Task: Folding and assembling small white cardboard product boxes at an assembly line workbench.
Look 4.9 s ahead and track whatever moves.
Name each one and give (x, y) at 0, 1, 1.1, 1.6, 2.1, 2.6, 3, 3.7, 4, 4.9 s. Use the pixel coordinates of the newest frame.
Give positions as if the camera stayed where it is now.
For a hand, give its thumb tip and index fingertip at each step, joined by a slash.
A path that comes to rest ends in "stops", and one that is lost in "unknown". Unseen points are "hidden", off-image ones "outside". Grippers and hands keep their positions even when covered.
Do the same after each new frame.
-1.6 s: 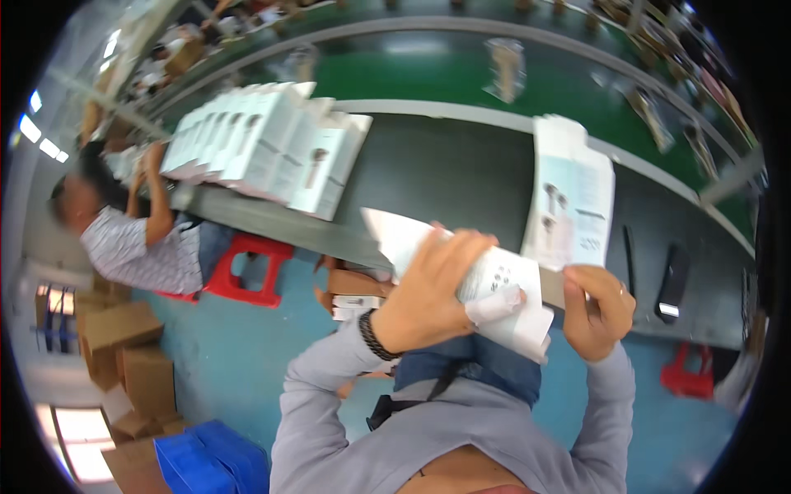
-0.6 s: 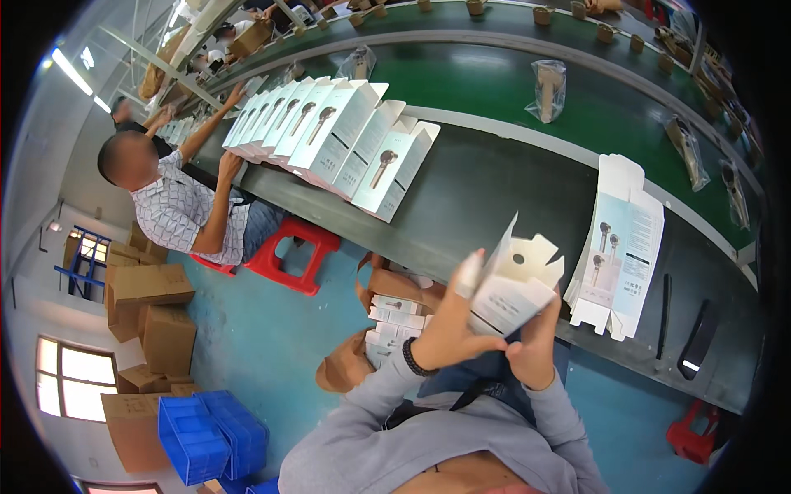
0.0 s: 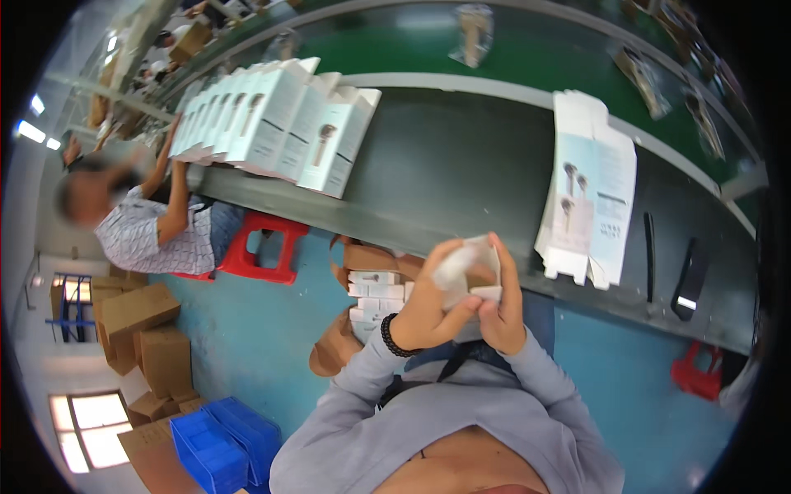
white and teal product box: (472, 274) (475, 287) (475, 285) (385, 259) (310, 139) (323, 140) stops
white and teal product box: (588, 191) (588, 191) (588, 191) (588, 191) (593, 192) (585, 210) (520, 280) (482, 271) (537, 268) (502, 291)
left hand: (472, 301)/(466, 247) (498, 325)/(473, 254) (496, 326)/(461, 245) (337, 303)/(285, 220) (301, 178)/(251, 182) (489, 290)/(472, 274) (493, 296)/(526, 281) (475, 368)/(494, 240) (518, 334)/(495, 235) (494, 299)/(480, 251)
right hand: (472, 297)/(492, 240) (476, 285)/(486, 248) (473, 291)/(486, 242) (468, 327)/(479, 259) (550, 281)/(550, 242) (593, 304)/(607, 288) (573, 287)/(571, 266) (514, 313)/(515, 258) (506, 321)/(542, 242) (531, 308)/(525, 265)

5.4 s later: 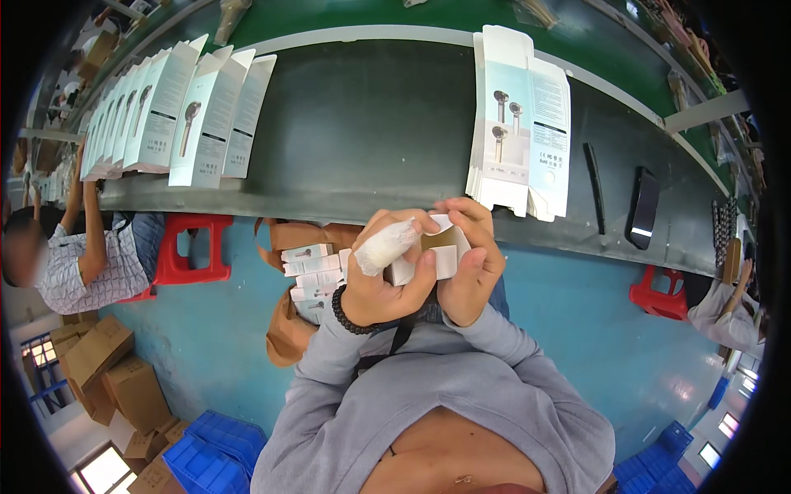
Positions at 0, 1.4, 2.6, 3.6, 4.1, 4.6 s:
white and teal product box: (430, 251) (396, 249) (171, 128) stops
white and teal product box: (522, 123) (522, 123) (525, 124) (412, 223) (440, 247) (384, 194)
left hand: (423, 252)/(408, 209) (412, 293)/(330, 190) (217, 177)/(146, 202) (438, 266)/(476, 232) (421, 282)/(403, 226) (425, 293)/(373, 169)
right hand: (475, 253)/(449, 213) (405, 293)/(421, 201) (483, 228)/(476, 208) (518, 238)/(511, 224) (419, 307)/(426, 228) (461, 283)/(460, 181)

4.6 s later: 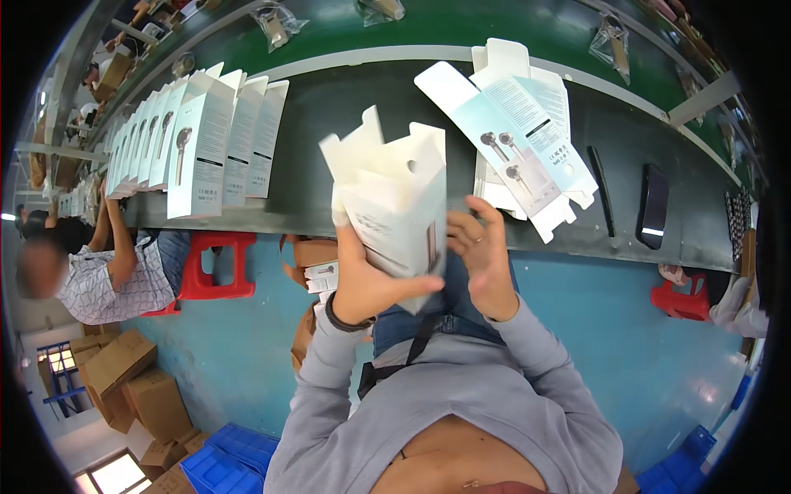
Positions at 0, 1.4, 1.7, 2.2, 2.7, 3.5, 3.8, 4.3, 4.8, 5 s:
white and teal product box: (393, 210) (407, 256) (418, 254) (352, 275) (276, 151) (259, 145) stops
white and teal product box: (517, 146) (517, 146) (517, 146) (517, 146) (517, 146) (517, 146) (517, 140) (518, 139) (517, 140) (462, 169)
left hand: (433, 299)/(383, 187) (454, 282)/(377, 242) (455, 281)/(395, 235) (376, 315)/(323, 230) (292, 190)/(231, 201) (267, 182)/(215, 199) (269, 186)/(215, 204) (253, 191)/(195, 219) (204, 167)/(158, 201) (344, 217)/(269, 179)
right hand: (466, 289)/(466, 194) (428, 249)/(422, 237) (422, 246)/(425, 217) (388, 306)/(373, 249) (438, 242)/(441, 211) (465, 239)/(466, 222) (525, 221)/(530, 179) (557, 224)/(552, 198) (617, 216)/(615, 198) (570, 227)/(558, 206)

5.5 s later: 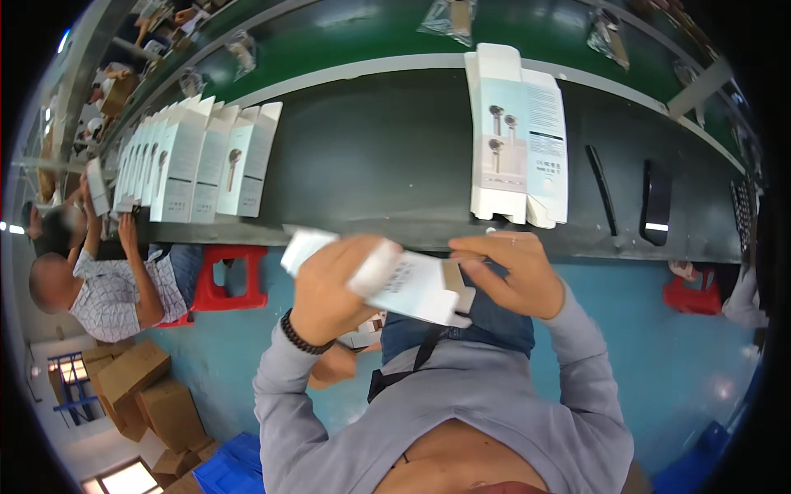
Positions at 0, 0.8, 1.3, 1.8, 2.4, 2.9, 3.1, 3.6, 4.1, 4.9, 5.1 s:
white and teal product box: (389, 282) (459, 265) (451, 281) (463, 289) (454, 287) (452, 281) (454, 282) (456, 286) (444, 291) (413, 278) (402, 274)
left hand: (395, 295)/(401, 247) (459, 336)/(407, 252) (446, 313)/(442, 251) (447, 312)/(447, 251) (450, 302)/(406, 239) (453, 288)/(413, 241) (450, 285)/(420, 241) (450, 288)/(403, 241) (472, 321)/(436, 276) (432, 353)/(353, 230) (412, 321)/(360, 231)
right hand: (469, 271)/(459, 243) (455, 310)/(503, 221) (454, 331)/(467, 240) (468, 325)/(463, 237) (471, 322)/(493, 264) (480, 306)/(495, 261) (485, 304)/(497, 252) (482, 300)/(487, 255) (453, 278)/(442, 255) (420, 327)/(431, 234) (410, 336)/(425, 226)

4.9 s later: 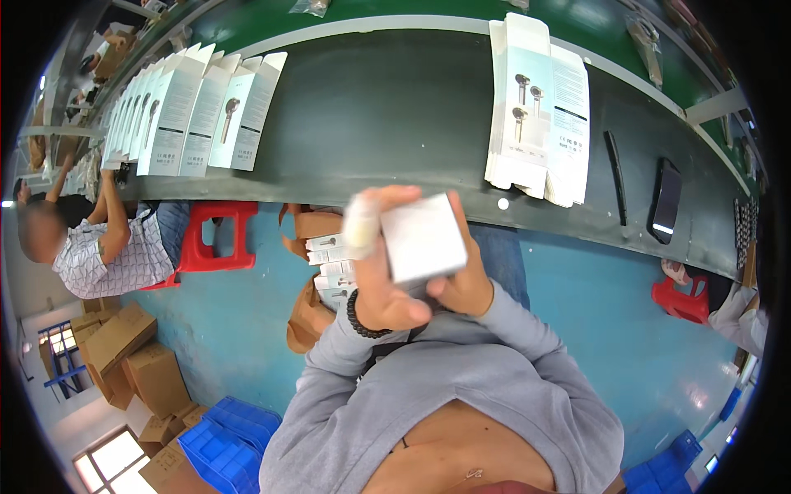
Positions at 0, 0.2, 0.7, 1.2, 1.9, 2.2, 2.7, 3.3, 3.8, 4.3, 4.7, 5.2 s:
white and teal product box: (423, 241) (412, 236) (205, 118) (216, 112) stops
white and teal product box: (540, 112) (540, 112) (540, 112) (546, 96) (488, 207) (451, 244) (392, 241) (439, 217) (427, 234) (431, 235) (433, 235) (417, 231)
left hand: (442, 326)/(362, 181) (422, 290)/(369, 182) (185, 176)/(141, 178) (215, 152)/(166, 169) (458, 235)/(489, 209) (419, 249)/(408, 188) (385, 349)/(414, 179) (438, 276)/(431, 228) (404, 240)/(351, 181) (459, 270)/(393, 205) (468, 295)/(418, 222) (461, 302)/(373, 197)
right hand: (424, 296)/(442, 195) (413, 305)/(437, 185) (525, 199)/(527, 149) (511, 190)/(509, 150) (589, 211)/(588, 198) (528, 251)/(529, 182) (434, 237)/(423, 196) (427, 263)/(459, 178) (418, 245)/(429, 192) (437, 233)/(430, 225) (435, 227)/(448, 205) (428, 256)/(441, 183)

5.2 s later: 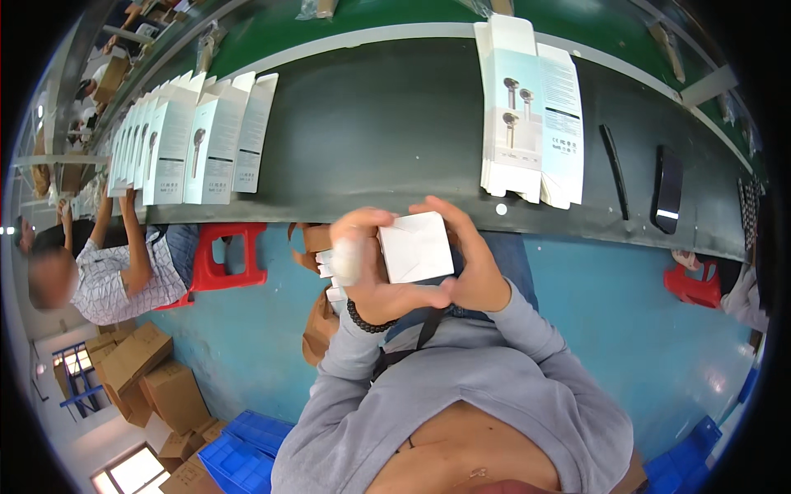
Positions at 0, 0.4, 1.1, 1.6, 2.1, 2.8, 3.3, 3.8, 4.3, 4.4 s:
white and teal product box: (415, 247) (334, 255) (186, 142) stops
white and teal product box: (531, 114) (531, 114) (533, 110) (462, 136) (426, 254) (422, 249) (456, 232) (445, 243) (449, 254) (442, 248)
left hand: (460, 311)/(369, 224) (316, 306)/(253, 233) (181, 198)/(147, 226) (390, 233)/(265, 218) (424, 261)/(431, 201) (418, 351)/(447, 202) (455, 285)/(424, 219) (453, 259)/(426, 204) (442, 251)/(413, 205) (444, 254)/(416, 209)
right hand: (428, 269)/(435, 200) (432, 290)/(447, 186) (502, 208)/(500, 170) (574, 234)/(580, 216) (501, 251)/(506, 225) (454, 281)/(430, 250) (467, 273)/(470, 190) (458, 270)/(462, 201) (479, 246)/(469, 213) (476, 246)/(465, 216)

